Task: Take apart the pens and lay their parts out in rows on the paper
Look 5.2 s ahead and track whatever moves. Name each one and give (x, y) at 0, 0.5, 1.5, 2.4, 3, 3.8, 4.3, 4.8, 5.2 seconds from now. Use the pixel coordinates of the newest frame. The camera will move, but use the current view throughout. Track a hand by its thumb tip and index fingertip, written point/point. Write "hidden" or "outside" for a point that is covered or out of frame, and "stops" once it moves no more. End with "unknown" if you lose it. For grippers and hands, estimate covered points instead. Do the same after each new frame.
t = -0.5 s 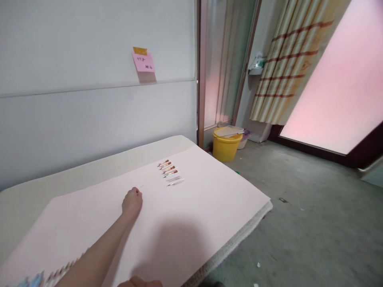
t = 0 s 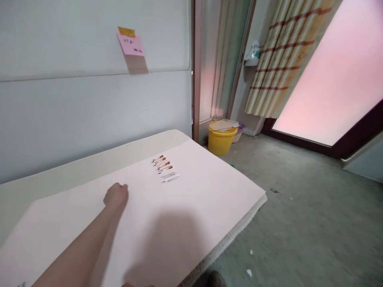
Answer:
pale lavender pen: hidden (83, 283) (118, 260) (114, 270) (117, 268) (115, 272) (120, 266) (117, 267) (117, 269)
left hand: (124, 185)/(122, 189) (54, 279)/(56, 285) (109, 253)/(118, 245) (105, 263)/(106, 267) (106, 264)/(107, 264) (101, 265)/(103, 267) (104, 265)/(110, 256) (106, 267)/(110, 259) (103, 267)/(105, 263)

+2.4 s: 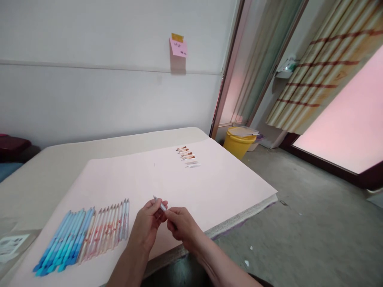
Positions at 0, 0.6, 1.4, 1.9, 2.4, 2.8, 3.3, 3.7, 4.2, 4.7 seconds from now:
left hand: (161, 199)/(160, 202) (162, 200)/(161, 201) (160, 199)/(160, 201) (160, 200)/(162, 197) (162, 201)/(163, 199) (160, 201)/(160, 200) (149, 197)/(148, 201) (150, 198)/(147, 202) (145, 199)/(143, 201) (161, 201)/(161, 201)
right hand: (167, 213)/(166, 222) (168, 211)/(170, 219) (170, 213)/(168, 219) (170, 212)/(168, 216) (170, 212)/(167, 216) (170, 213)/(168, 218) (171, 216)/(166, 218) (172, 209)/(171, 211) (183, 205)/(182, 206) (180, 206)/(178, 208)

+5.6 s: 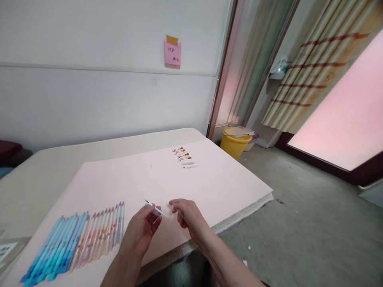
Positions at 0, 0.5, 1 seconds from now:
pale lavender pen: (158, 210) (169, 213) (163, 210)
left hand: (156, 206)/(154, 205) (172, 212)/(170, 211) (166, 210)/(165, 208)
right hand: (176, 206)/(170, 206) (173, 209)/(174, 206) (166, 215)/(163, 206)

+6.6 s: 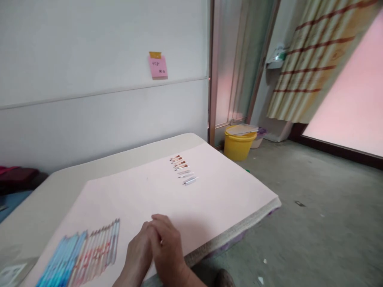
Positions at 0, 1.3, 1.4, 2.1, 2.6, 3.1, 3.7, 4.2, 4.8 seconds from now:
pale lavender pen: (116, 241) (135, 232) (140, 229) (116, 241) (117, 242) (123, 239) stops
left hand: (154, 231)/(158, 232) (149, 232)/(149, 241) (153, 233)/(154, 241) (135, 225)/(139, 228) (134, 226)/(137, 229) (135, 226)/(140, 221) (134, 225)/(137, 224) (135, 225)/(137, 225) (134, 225)/(139, 222)
right hand: (157, 231)/(148, 226) (148, 230)/(146, 234) (149, 229)/(149, 231) (139, 238)/(141, 250) (142, 238)/(144, 250) (144, 235)/(146, 248) stops

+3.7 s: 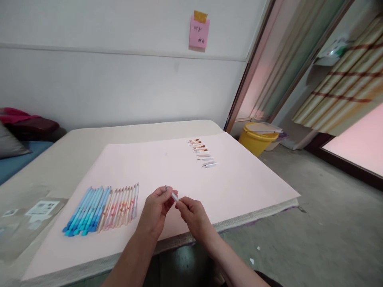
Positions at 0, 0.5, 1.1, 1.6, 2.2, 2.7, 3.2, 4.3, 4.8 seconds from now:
left hand: (171, 189)/(172, 189) (172, 190)/(173, 190) (171, 189)/(174, 188) (170, 188)/(172, 187) (159, 185)/(158, 186) (164, 189)/(163, 188) (176, 194)/(177, 193) (160, 187)/(158, 188) (179, 196)/(178, 196)
right hand: (178, 202)/(177, 212) (178, 201)/(179, 212) (179, 202)/(178, 211) (179, 202)/(179, 212) (179, 205)/(181, 216) (186, 200)/(187, 211) (186, 200)/(183, 202) (190, 194)/(191, 192) (183, 197)/(183, 195)

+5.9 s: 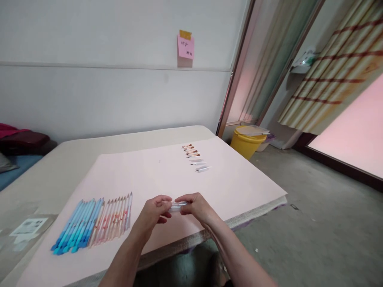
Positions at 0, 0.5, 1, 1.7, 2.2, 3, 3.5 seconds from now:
pale lavender pen: (177, 206) (179, 200) (195, 186) (210, 174) (209, 175) (209, 172) (211, 172)
right hand: (182, 210)/(175, 202) (186, 198)/(185, 188) (188, 210)/(185, 195) (198, 199)/(196, 186) (194, 202)/(192, 188) (189, 204)/(187, 191) (189, 201)/(186, 193)

